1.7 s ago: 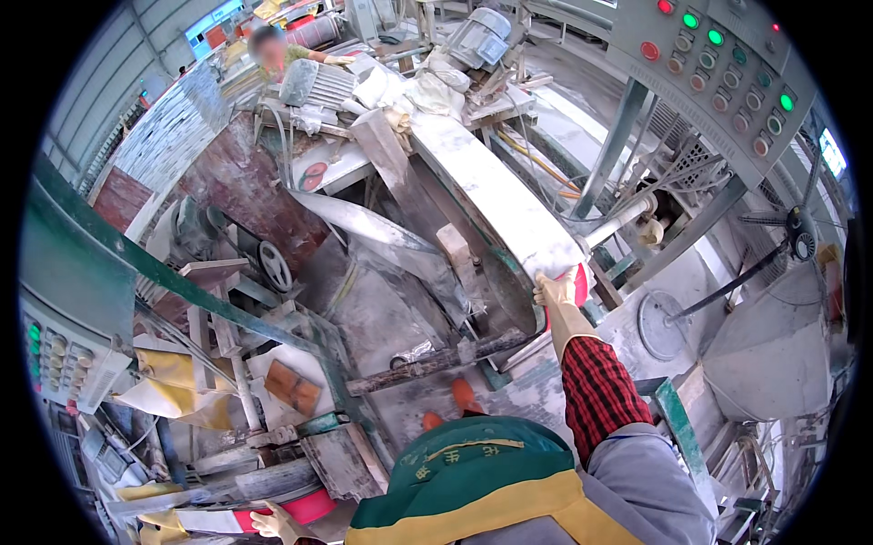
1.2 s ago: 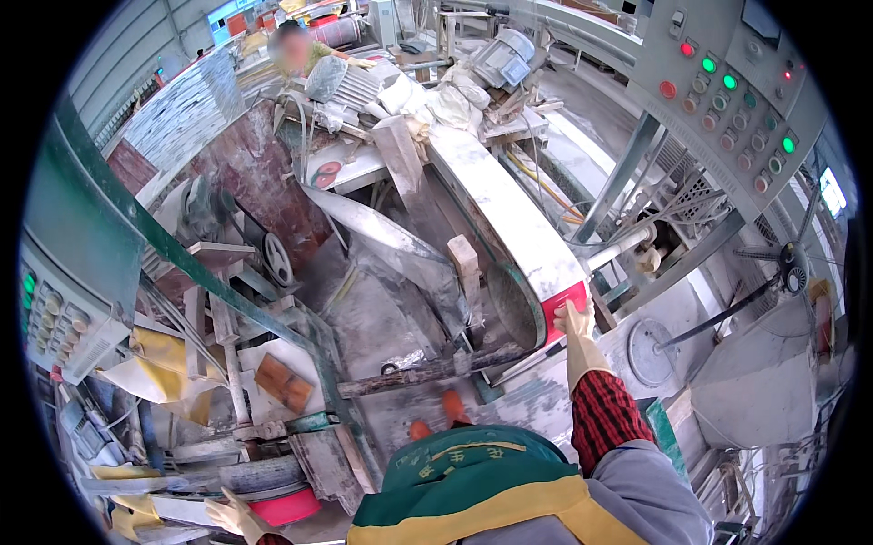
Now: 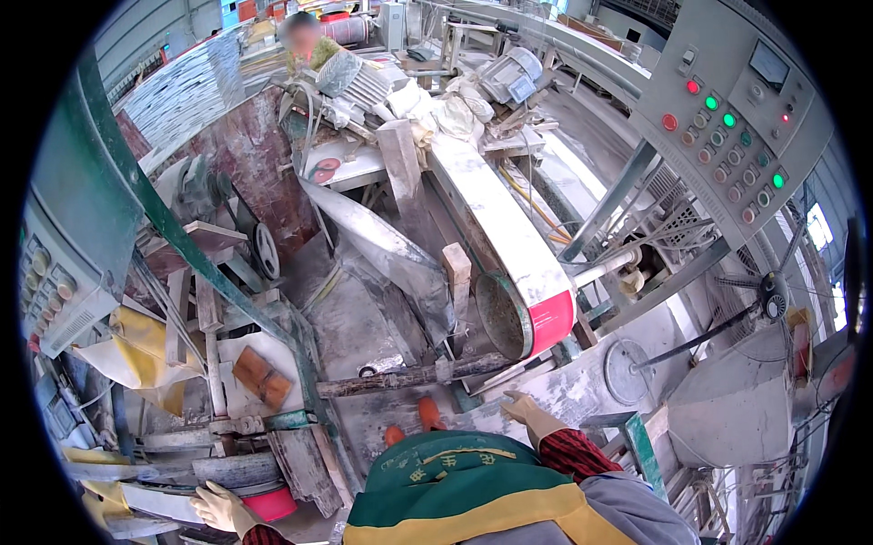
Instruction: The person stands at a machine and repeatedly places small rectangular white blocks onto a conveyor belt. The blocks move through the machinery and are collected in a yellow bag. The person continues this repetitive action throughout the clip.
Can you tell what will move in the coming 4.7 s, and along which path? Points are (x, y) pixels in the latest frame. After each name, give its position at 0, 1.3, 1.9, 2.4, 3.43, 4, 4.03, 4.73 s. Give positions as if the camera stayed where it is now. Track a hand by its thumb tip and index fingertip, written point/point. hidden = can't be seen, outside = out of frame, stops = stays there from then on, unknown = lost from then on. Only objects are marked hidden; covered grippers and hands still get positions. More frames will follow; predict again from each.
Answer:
small rectangular white block: hidden (201, 509) (201, 509) (195, 505) (394, 342) (546, 294) stops
left hand: (209, 485)/(198, 492) (218, 486)/(205, 492) (220, 483)/(203, 489) (197, 486)/(182, 498) (405, 379)/(390, 339) (211, 492)/(195, 498) (212, 492)/(196, 499) (211, 487)/(190, 493)
right hand: (501, 405)/(503, 392) (493, 407)/(494, 393) (492, 407)/(492, 393) (502, 400)/(502, 386) (389, 369)/(394, 340) (542, 306)/(564, 295) (542, 305)/(563, 293) (539, 303)/(560, 301)

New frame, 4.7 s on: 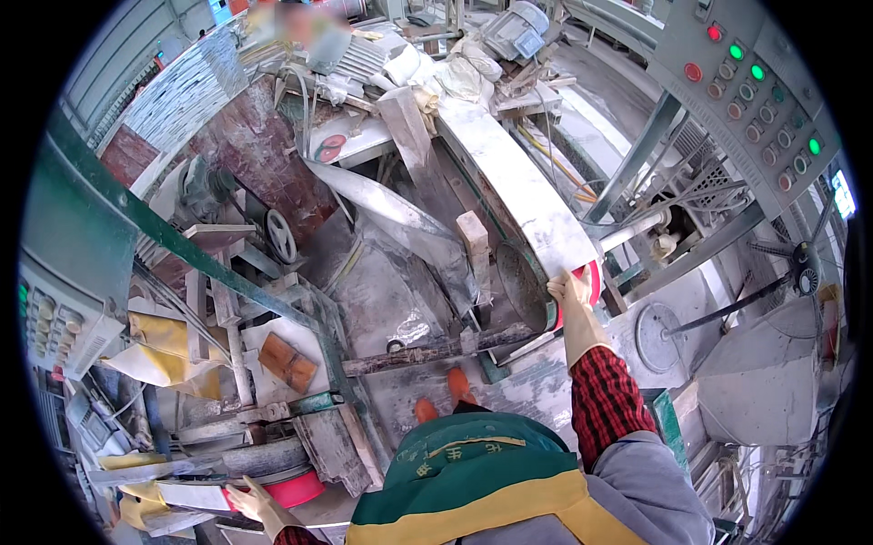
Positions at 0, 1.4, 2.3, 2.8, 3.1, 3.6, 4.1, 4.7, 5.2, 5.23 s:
small rectangular white block: (569, 256) (560, 238) stops
small rectangular white block: hidden hidden (225, 498) (225, 498) (225, 498) (227, 496) (242, 492) (392, 341) (559, 266) (562, 265)
left hand: (242, 474)/(223, 482) (231, 477)/(216, 484) (236, 478)/(222, 484) (239, 477)/(224, 483) (239, 478)/(224, 483) (228, 478)/(215, 493) (248, 483)/(230, 490) (408, 371)/(380, 334) (310, 397)/(303, 383) (292, 404)/(290, 392)
right hand: (564, 272)/(587, 268) (522, 370)/(525, 353) (516, 376)/(515, 358) (516, 375)/(513, 362) (514, 376)/(510, 364) (511, 376)/(510, 361) (501, 384)/(500, 368) (405, 364)/(401, 341) (549, 277)/(574, 260) (555, 276)/(580, 260)

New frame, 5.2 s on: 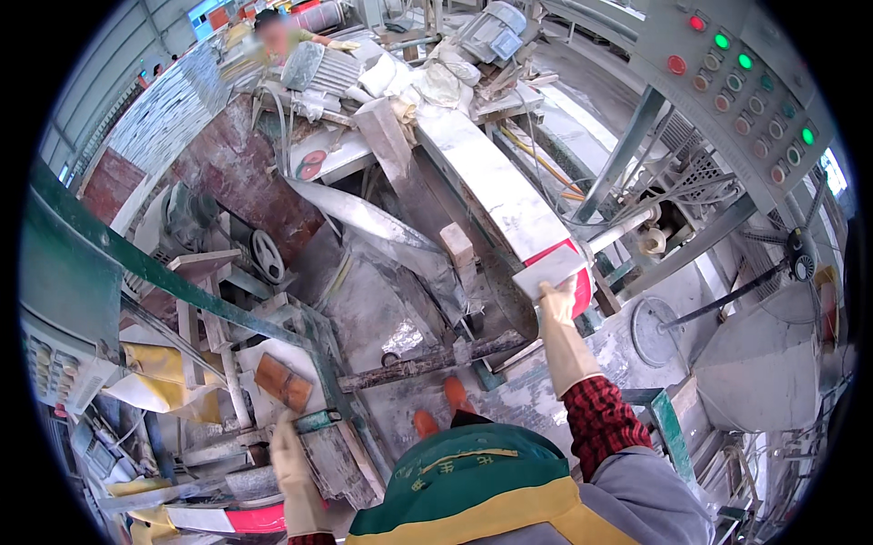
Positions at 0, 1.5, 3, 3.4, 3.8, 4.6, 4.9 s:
small rectangular white block: (548, 271) (546, 245) stops
small rectangular white block: hidden hidden (230, 518) (263, 504) (342, 423) (558, 268) (562, 263)
left hand: (288, 427)/(285, 416) (239, 509)/(223, 519) (243, 504)/(225, 515) (291, 498)/(260, 502) (374, 432)/(339, 410) (247, 491)/(231, 497) (251, 490)/(236, 494)
right hand: (542, 283)/(567, 264) (551, 359)/(562, 341) (492, 368)/(490, 352) (484, 384)/(481, 370) (403, 393)/(396, 380) (554, 281)/(578, 262) (557, 270)/(581, 257)

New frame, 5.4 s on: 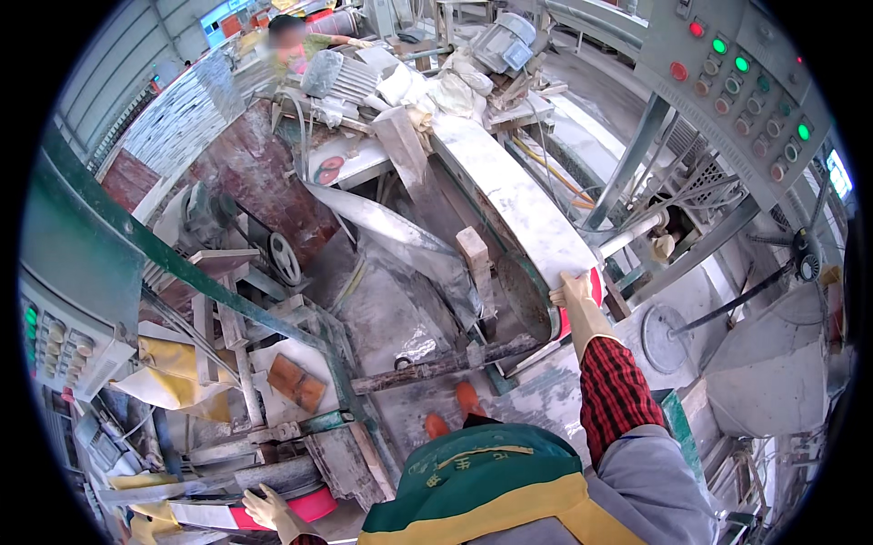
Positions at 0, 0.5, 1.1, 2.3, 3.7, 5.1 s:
small rectangular white block: hidden hidden (236, 515) (235, 515) (306, 441) (566, 260)
left hand: (261, 489)/(243, 493) (238, 495)/(224, 499) (246, 495)/(234, 497) (244, 493)/(214, 493) (338, 448)/(306, 438) (265, 497)/(248, 504)
right hand: (563, 271)/(579, 270) (579, 353)/(593, 338) (506, 360)/(509, 341) (528, 378)/(528, 361) (448, 380)/(444, 366) (566, 275)/(585, 262)

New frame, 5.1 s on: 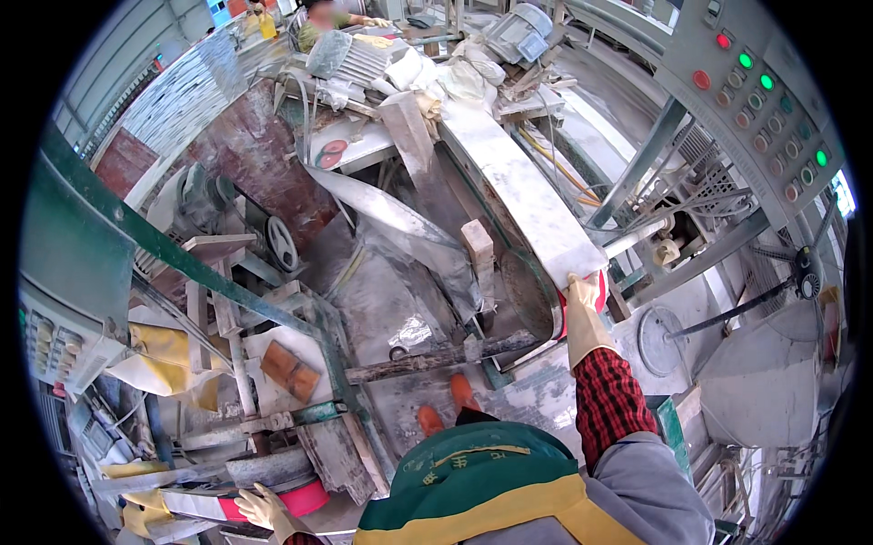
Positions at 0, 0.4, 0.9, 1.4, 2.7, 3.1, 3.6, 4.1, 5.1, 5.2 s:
small rectangular white block: (577, 263) (573, 266) (561, 254) stops
small rectangular white block: hidden hidden hidden hidden (229, 517) (229, 517) (229, 517) (229, 517) (254, 511) (254, 512)
left hand: (257, 485)/(240, 491) (260, 485)/(242, 491) (234, 487)/(217, 492) (240, 486)/(229, 488) (247, 487)/(235, 489) (249, 487)/(238, 490) unknown
right hand: (572, 275)/(591, 263) (569, 271)/(590, 266) (575, 347)/(586, 341) (507, 365)/(508, 347) (511, 385)/(509, 371) (512, 389)/(508, 376) stops

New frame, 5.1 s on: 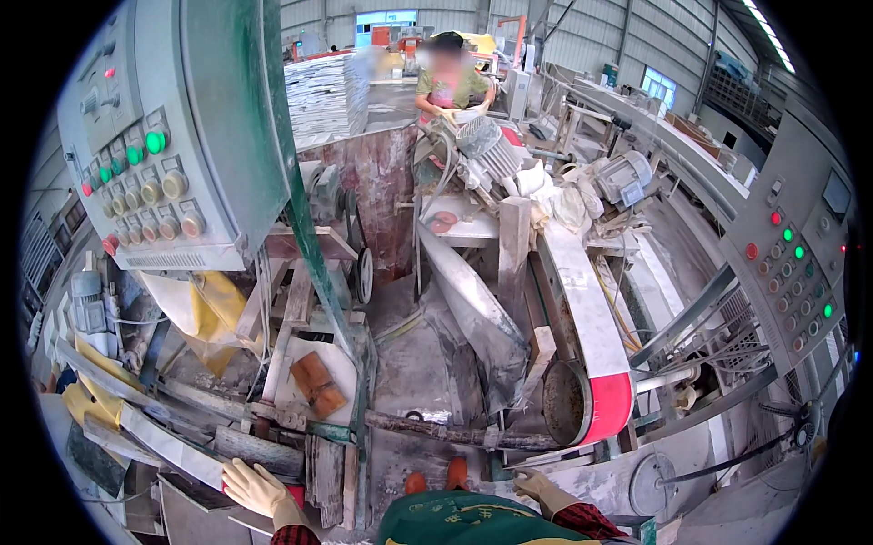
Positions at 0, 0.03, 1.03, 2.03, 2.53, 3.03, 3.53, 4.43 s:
small rectangular white block: (240, 482) (240, 483) (222, 475) (570, 384) (606, 375) (605, 373) stops
small rectangular white block: hidden hidden hidden hidden hidden (186, 464) (188, 462) (251, 480)
left hand: (254, 469)/(234, 463) (254, 469)/(234, 463) (237, 471)/(206, 467) (394, 450)/(393, 424) (230, 463)/(207, 458) (227, 463)/(210, 461) (194, 448)/(174, 455) (275, 477)/(238, 464)
right hand: (513, 482)/(514, 472) (512, 482)/(514, 472) (509, 481)/(509, 469) (560, 394)/(583, 377) (599, 384)/(619, 377) (601, 379)/(617, 380) (570, 445)/(584, 428) (473, 456)/(473, 441)

